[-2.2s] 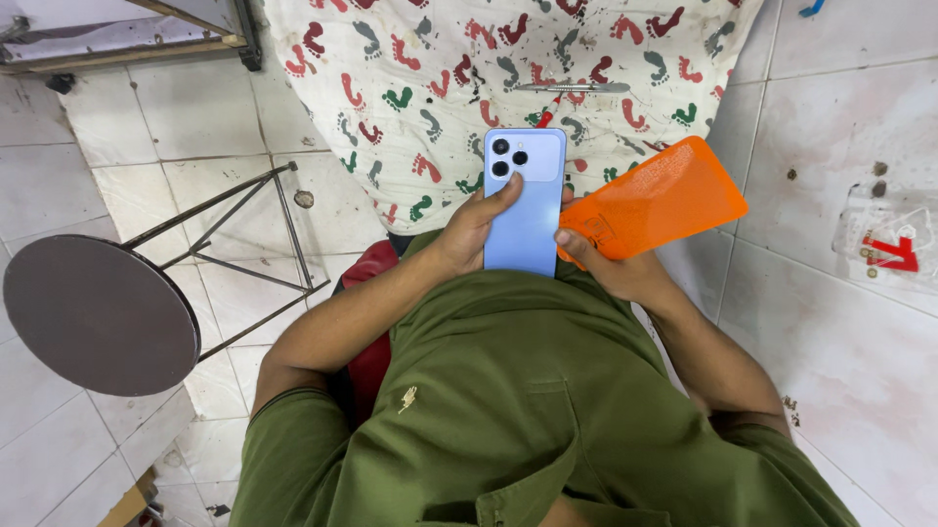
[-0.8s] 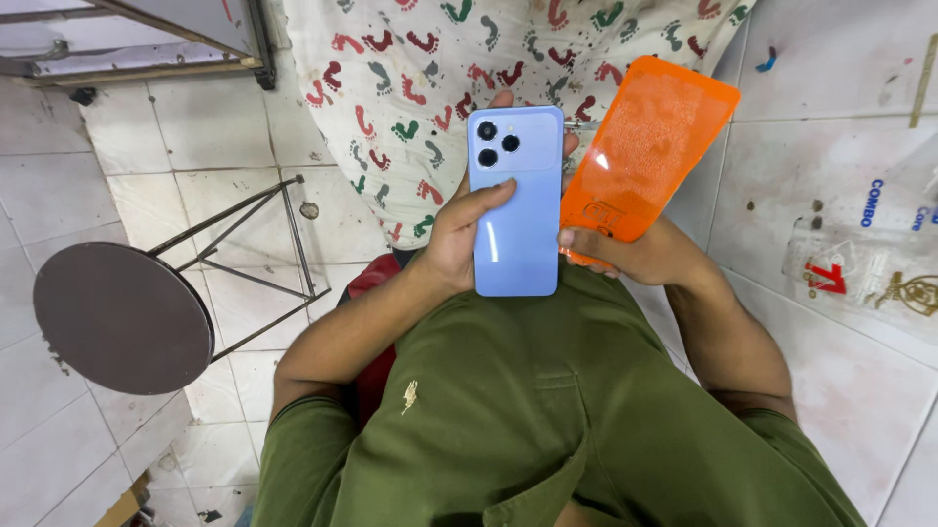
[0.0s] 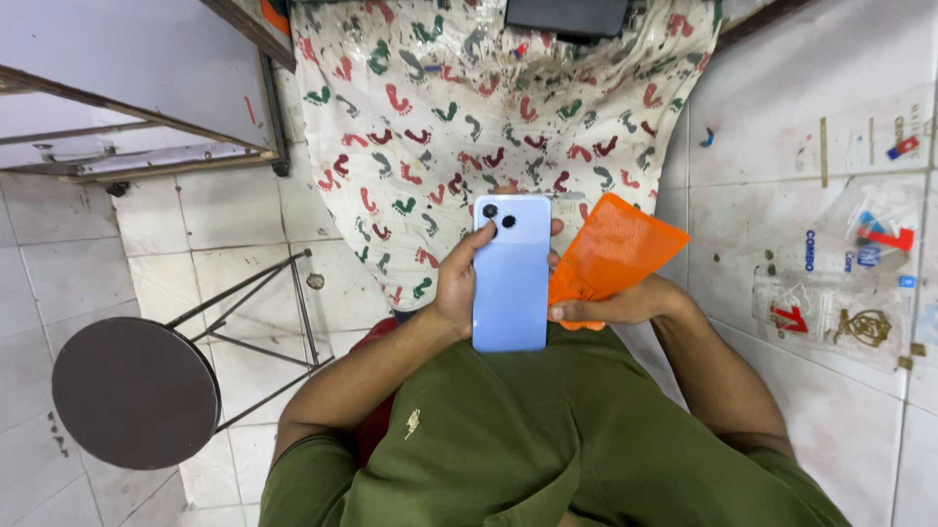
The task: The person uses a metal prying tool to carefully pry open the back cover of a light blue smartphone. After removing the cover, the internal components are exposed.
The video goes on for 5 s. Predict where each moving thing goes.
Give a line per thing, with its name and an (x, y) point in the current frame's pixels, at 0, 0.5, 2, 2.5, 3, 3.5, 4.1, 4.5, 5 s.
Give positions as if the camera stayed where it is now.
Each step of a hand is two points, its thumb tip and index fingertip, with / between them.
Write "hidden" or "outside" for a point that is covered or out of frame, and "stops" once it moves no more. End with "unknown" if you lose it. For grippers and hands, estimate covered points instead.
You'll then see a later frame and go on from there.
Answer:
light blue smartphone: (511, 272) (508, 277) (499, 294) (500, 306) (502, 304) (497, 309) (509, 312) (514, 318) (498, 318)
orange plastic scraper: (616, 255) (625, 264) (640, 280) (633, 299) (610, 288) (630, 328) (648, 303) (644, 353) (630, 309)
left hand: (486, 222)/(525, 195) (477, 228)/(509, 199) (457, 258)/(483, 226) (460, 268)/(489, 238) (463, 268)/(492, 244) (455, 277)/(485, 251) (470, 279)/(495, 248) (474, 281)/(503, 256) (454, 271)/(519, 265)
right hand: (552, 317)/(543, 302) (550, 322)/(542, 306) (557, 330)/(555, 326) (548, 359)/(542, 347) (552, 355)/(540, 344) (557, 373)/(547, 359) (560, 364)/(563, 365) (555, 391)/(543, 370) (551, 370)/(553, 369)

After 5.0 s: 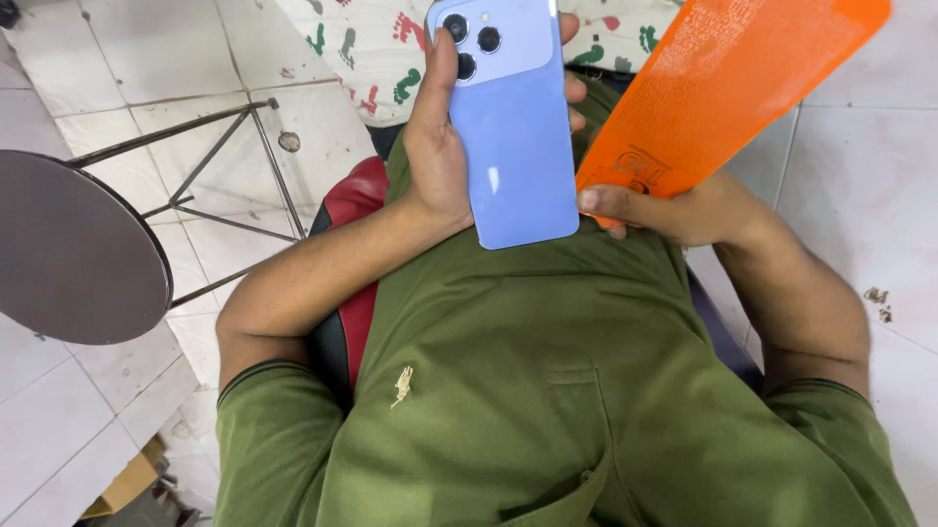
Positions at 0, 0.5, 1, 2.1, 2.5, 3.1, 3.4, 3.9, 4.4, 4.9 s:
light blue smartphone: (511, 122) (512, 126) (526, 134) (487, 114) (491, 120) (498, 126) (506, 135) (499, 129) (486, 127) (493, 134)
orange plastic scraper: (721, 91) (710, 136) (677, 115) (663, 162) (750, 117) (692, 159) (687, 146) (677, 131) (713, 123) (676, 154)
left hand: (440, 39)/(546, 26) (444, 49)/(522, 21) (464, 51)/(549, 25) (419, 30)/(527, 18) (409, 45)/(524, 34) (416, 60)/(469, 19) (430, 68)/(477, 27) (408, 57)/(464, 22) (403, 62)/(457, 24) (393, 65)/(476, 30)
right hand: (587, 198)/(588, 198) (570, 210)/(578, 205) (591, 230)/(579, 205) (595, 255)/(581, 215) (584, 196)/(586, 201) (564, 222)/(574, 199) (572, 233)/(563, 207) (583, 231)/(580, 213) (573, 210)/(575, 206) (576, 248)/(563, 228)

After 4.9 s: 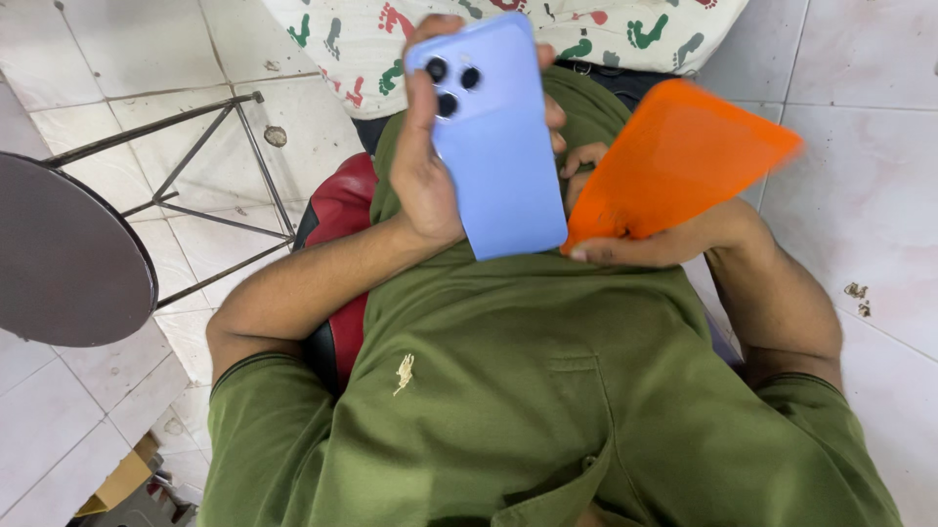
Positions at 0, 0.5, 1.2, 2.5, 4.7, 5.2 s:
light blue smartphone: (492, 139) (475, 124) (492, 138) (500, 140) (487, 122) (490, 124)
orange plastic scraper: (676, 161) (748, 113) (698, 160) (685, 154) hidden outside
left hand: (391, 68)/(477, 33) (375, 74)/(426, 23) (409, 86)/(452, 24) (421, 77)/(474, 40) (395, 48)/(454, 3) (416, 69)/outside
right hand: (575, 254)/(561, 234) (584, 198)/(581, 191) (566, 228)/(569, 208) (573, 250)/(564, 225) outside unknown

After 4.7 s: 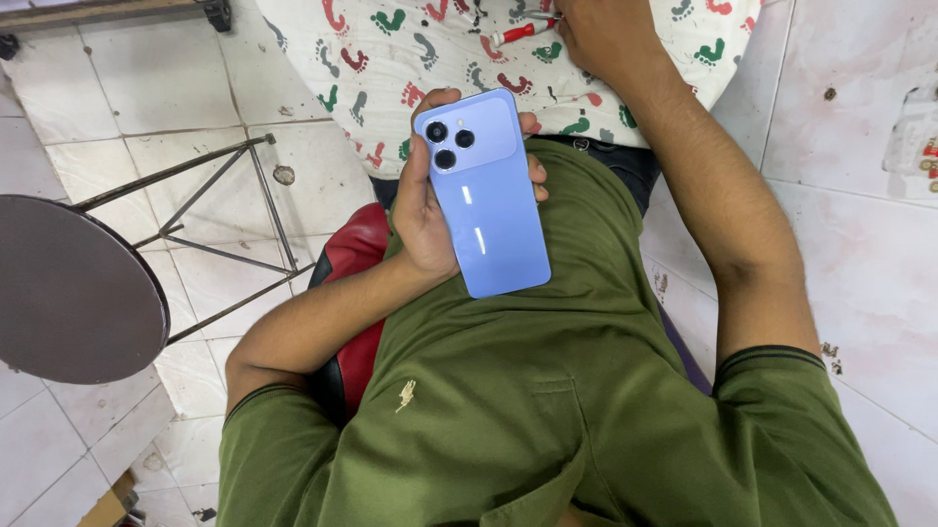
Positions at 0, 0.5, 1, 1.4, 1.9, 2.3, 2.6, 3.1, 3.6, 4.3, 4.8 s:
light blue smartphone: (485, 195) (488, 196) (499, 197) (490, 192) (461, 142) (548, 140) (557, 204) (547, 201) stops
metal prying tool: hidden hidden (565, 34) (552, 38) (618, 102) (705, 187) (663, 221) (657, 234) (656, 233) (723, 237) (719, 248)
left hand: (409, 135)/(459, 100) (426, 152)/(482, 88) (459, 160)/(508, 96) (448, 148)/(497, 86) (388, 108)/(402, 40) (457, 119)/(437, 58) (567, 214)/(554, 172) (599, 265)/(569, 190) (631, 254)/(606, 192) (611, 271)/(602, 204) (596, 308)/(594, 212)

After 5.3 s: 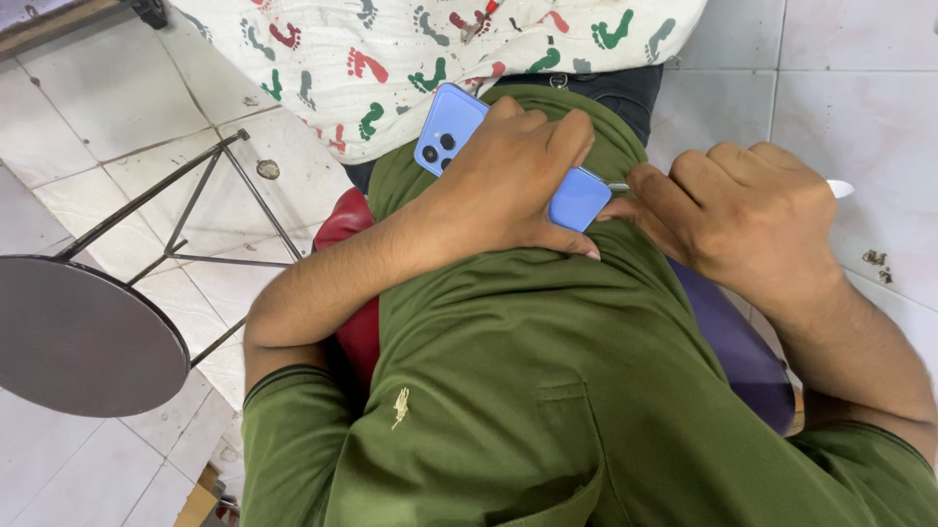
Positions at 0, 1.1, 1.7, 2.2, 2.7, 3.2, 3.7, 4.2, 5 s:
light blue smartphone: (511, 158) (509, 160) (509, 160) (503, 173) (493, 176) (494, 183) stops
metal prying tool: (718, 187) (715, 195) (713, 196) (704, 164) (689, 147) (697, 162) (698, 171) stops
left hand: (589, 261)/(571, 158) (586, 261)/(572, 158) (588, 262)/(569, 159) (586, 267)/(574, 146) (553, 253)/(576, 125) (552, 264)/(580, 136) stops
right hand: (613, 202)/(648, 176) (609, 205)/(651, 188) (611, 203)/(655, 190) (590, 238)/(634, 153) (569, 250)/(633, 154) (570, 251)/(635, 165) (568, 256)/(638, 165) (575, 260)/(637, 171) (574, 252)/(622, 165)

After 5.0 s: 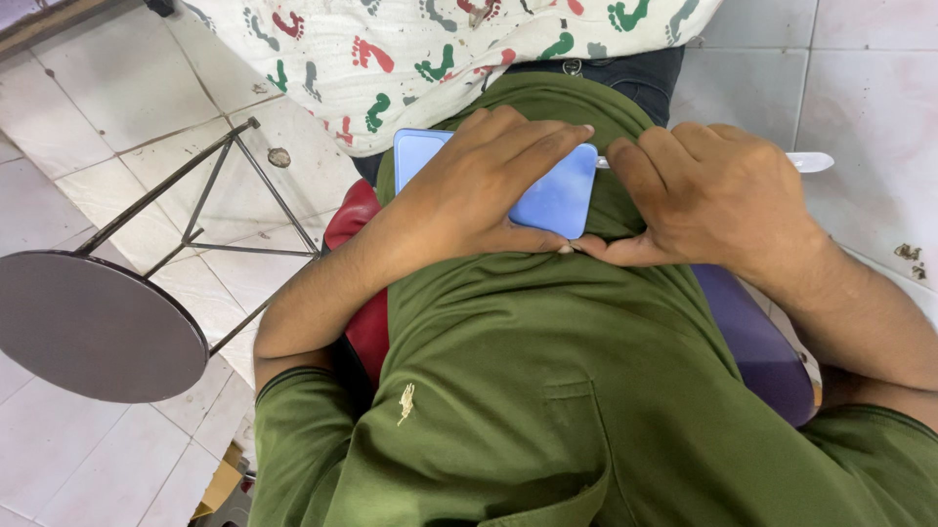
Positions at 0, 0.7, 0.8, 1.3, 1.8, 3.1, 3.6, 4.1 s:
metal prying tool: (712, 162) (709, 166) (709, 168) (704, 167) (703, 174) (608, 209) (618, 196) (635, 205)
left hand: (563, 253)/(588, 127) (559, 253)/(591, 138) (558, 254)/(592, 141) (558, 250)/(577, 150) (564, 244)/(572, 147) (569, 247)/(561, 193) (558, 249)/(588, 174) (559, 239)/(576, 179)
right hand: (583, 244)/(634, 152) (582, 246)/(634, 159) (579, 249)/(634, 162) (577, 241)/(622, 153) (593, 229)/(612, 130) (645, 245)/(631, 218) (645, 218)/(652, 197) (607, 205)/(639, 211)

